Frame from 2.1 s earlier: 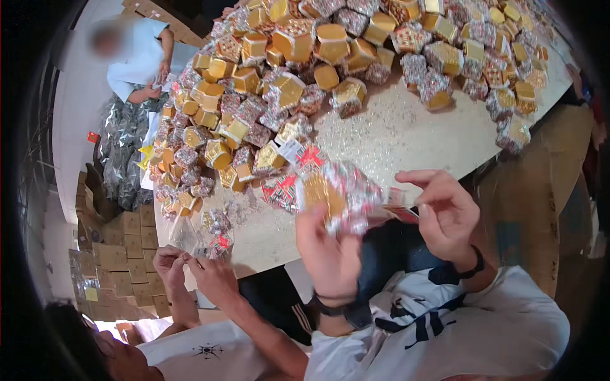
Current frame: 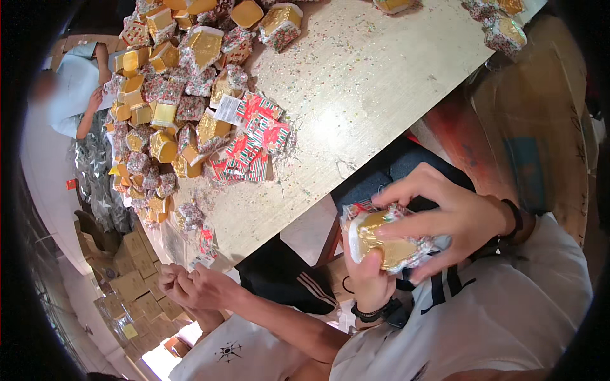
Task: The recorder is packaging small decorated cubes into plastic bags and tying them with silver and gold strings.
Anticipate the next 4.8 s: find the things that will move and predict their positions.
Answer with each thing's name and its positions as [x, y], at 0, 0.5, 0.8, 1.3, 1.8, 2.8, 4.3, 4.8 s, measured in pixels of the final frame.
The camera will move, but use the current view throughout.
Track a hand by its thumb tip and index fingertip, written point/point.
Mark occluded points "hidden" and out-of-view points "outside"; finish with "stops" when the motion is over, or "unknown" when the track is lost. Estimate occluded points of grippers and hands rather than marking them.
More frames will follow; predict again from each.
gold gingerbread house ornament with sprinkle roof: [389, 240] [394, 141] stops
bunch of red striped hang tags: [356, 215] [347, 216] [349, 226] [326, 234] [315, 227] [326, 217] [339, 203] [344, 204]
left hand: [212, 286]/[216, 281] [341, 247]/[364, 257] [343, 257]/[365, 270] [303, 265]/[320, 260] [298, 255]/[313, 246] [311, 244]/[332, 229] [339, 237]/[352, 235] [337, 232]/[356, 244]
right hand: [415, 278]/[375, 232] [425, 196]/[413, 191] [400, 198]/[386, 186] [398, 173]/[381, 157] [400, 189]/[386, 178] [377, 211]/[375, 206] [403, 161]/[393, 150] [391, 181]/[385, 170]

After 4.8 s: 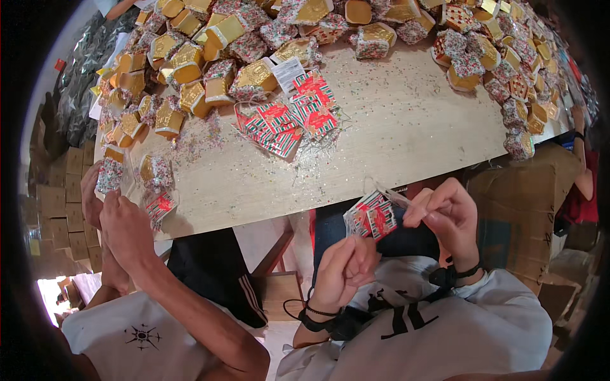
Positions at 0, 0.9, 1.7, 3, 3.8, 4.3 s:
bunch of red striped hang tags: [370, 217] [371, 219] [367, 217] [384, 211] [383, 211] [399, 210]
left hand: [348, 241]/[364, 259] [376, 247]/[388, 245] [365, 236]/[379, 244] [386, 236]/[392, 234] [393, 242]/[390, 228] [402, 244]/[401, 236]
right hand: [427, 213]/[428, 202] [380, 206]/[376, 189] [391, 196]/[385, 165] [406, 219]/[411, 222] [418, 229]/[421, 228] [423, 231]/[427, 224]

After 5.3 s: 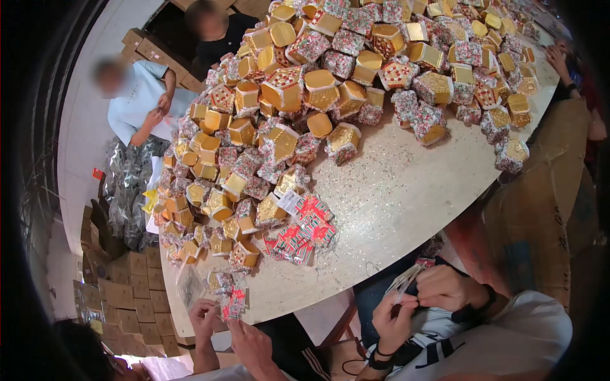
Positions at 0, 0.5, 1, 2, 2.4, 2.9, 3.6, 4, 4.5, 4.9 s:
gold gingerbread house ornament with sprinkle roof: [429, 125] [429, 125] [429, 125] [416, 193] [405, 242] [386, 280] [393, 289] stops
bunch of red striped hang tags: [404, 281] [405, 292] [391, 275] [402, 224] [373, 262] [358, 293] [364, 305] [364, 304] [365, 302] [370, 299]
left hand: [410, 297]/[409, 295] [416, 306]/[411, 306] [388, 286]/[394, 297] [399, 223]/[389, 201] [423, 255]/[384, 229] [403, 287]/[369, 269] [406, 300]/[381, 279] [401, 303]/[379, 277] [404, 303]/[387, 276] [404, 301]/[397, 274]
right hand: [421, 304]/[426, 299] [422, 313]/[421, 311] [403, 295]/[399, 286] [426, 197]/[426, 188] [420, 247]/[417, 247] [411, 293]/[411, 290] [413, 301]/[414, 297] [411, 300]/[411, 294] [412, 298]/[417, 292] [416, 299]/[419, 294]

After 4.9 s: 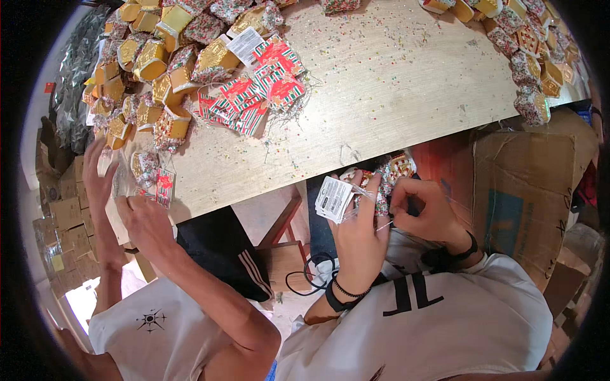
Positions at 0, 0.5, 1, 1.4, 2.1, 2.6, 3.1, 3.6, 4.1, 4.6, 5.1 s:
gold gingerbread house ornament with sprinkle roof: [370, 191] [369, 190] [371, 192] [372, 193] [370, 194] [373, 202] [375, 204] [331, 269] [376, 262] [377, 255] [378, 246]
bunch of red striped hang tags: [335, 199] [334, 198] [336, 198] [336, 195] [329, 195] [324, 197] [334, 196] [337, 199] [376, 208] [372, 214] [371, 213]
single red striped hang tag with white back: hidden hidden hidden hidden hidden hidden hidden [383, 208] [409, 197] [409, 227] [407, 223]
left hand: [376, 212]/[378, 174] [377, 213]/[374, 175] [372, 218]/[371, 175] [368, 217]/[369, 174] [378, 218]/[361, 187] [381, 218]/[357, 181] [385, 233]/[363, 180] [284, 260]/[328, 258] [377, 241]/[384, 246] [378, 238]/[385, 242] [399, 251]/[388, 231]
right hand: [392, 214]/[397, 208] [387, 210]/[392, 208] [388, 210]/[390, 209] [389, 215]/[395, 212] [390, 213]/[396, 212] [395, 222]/[399, 220] [392, 231]/[391, 230] [402, 217]/[397, 218] [394, 243]/[395, 234] [394, 238]/[393, 231] [398, 229]/[400, 224]

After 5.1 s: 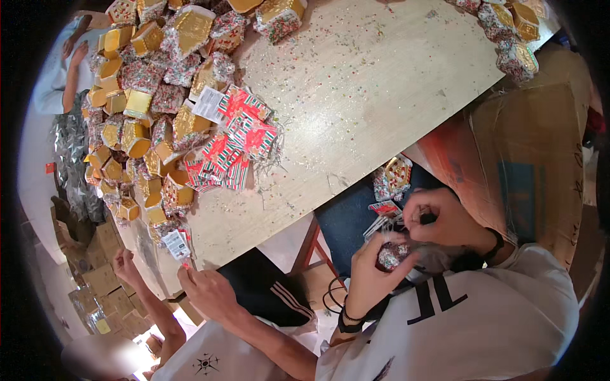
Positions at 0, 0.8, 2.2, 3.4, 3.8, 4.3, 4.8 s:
bunch of red striped hang tags: [380, 224] [378, 228] [379, 223] [325, 235] [334, 235] [345, 227] [357, 221]
single red striped hang tag with white back: [418, 226] [415, 219] hidden [364, 207] [364, 207] hidden hidden
left hand: [416, 254]/[401, 237] [420, 259]/[394, 236] [422, 256]/[392, 235] [292, 307]/[312, 239] [296, 310]/[324, 256] [340, 280]/[363, 242] [329, 247]/[360, 246]
right hand: [410, 233]/[411, 228] [418, 268]/[421, 252] [412, 252]/[406, 233] [399, 259]/[372, 240] [405, 215]/[391, 196] [381, 252]/[370, 247] [395, 218]/[395, 212]

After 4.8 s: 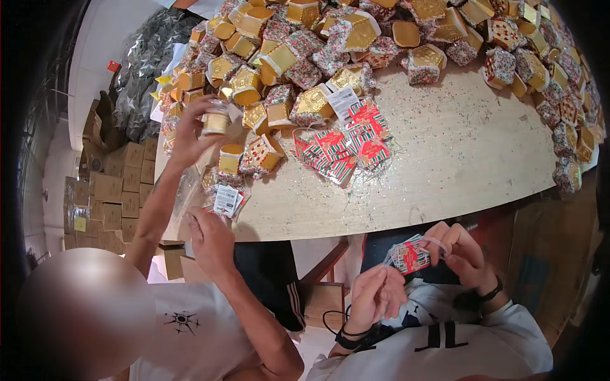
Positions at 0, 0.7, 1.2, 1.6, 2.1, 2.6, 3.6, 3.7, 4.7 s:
gold gingerbread house ornament with sprinkle roof: hidden hidden hidden [318, 321] [344, 313] [360, 307] [421, 275] stops
bunch of red striped hang tags: [409, 255] [403, 252] [316, 296] [258, 322] [262, 357] [390, 274] [397, 272] [397, 274] [391, 261]
single red striped hang tag with white back: hidden hidden hidden hidden [318, 339] [411, 278] hidden hidden hidden
left hand: [376, 268]/[401, 277] [383, 280]/[400, 276] [183, 203]/[181, 196] [204, 167]/[209, 160] [184, 213]/[190, 206] [398, 300]/[416, 305] [396, 296]/[408, 304] [394, 295]/[406, 303] [392, 277]/[402, 279]
right hand: [445, 261]/[447, 256] [413, 302]/[412, 293] [436, 284]/[434, 274] [459, 248]/[459, 243] [446, 282]/[435, 250] [421, 302]/[417, 257] [387, 238]/[380, 218] [375, 232]/[368, 210] [434, 271]/[425, 268]

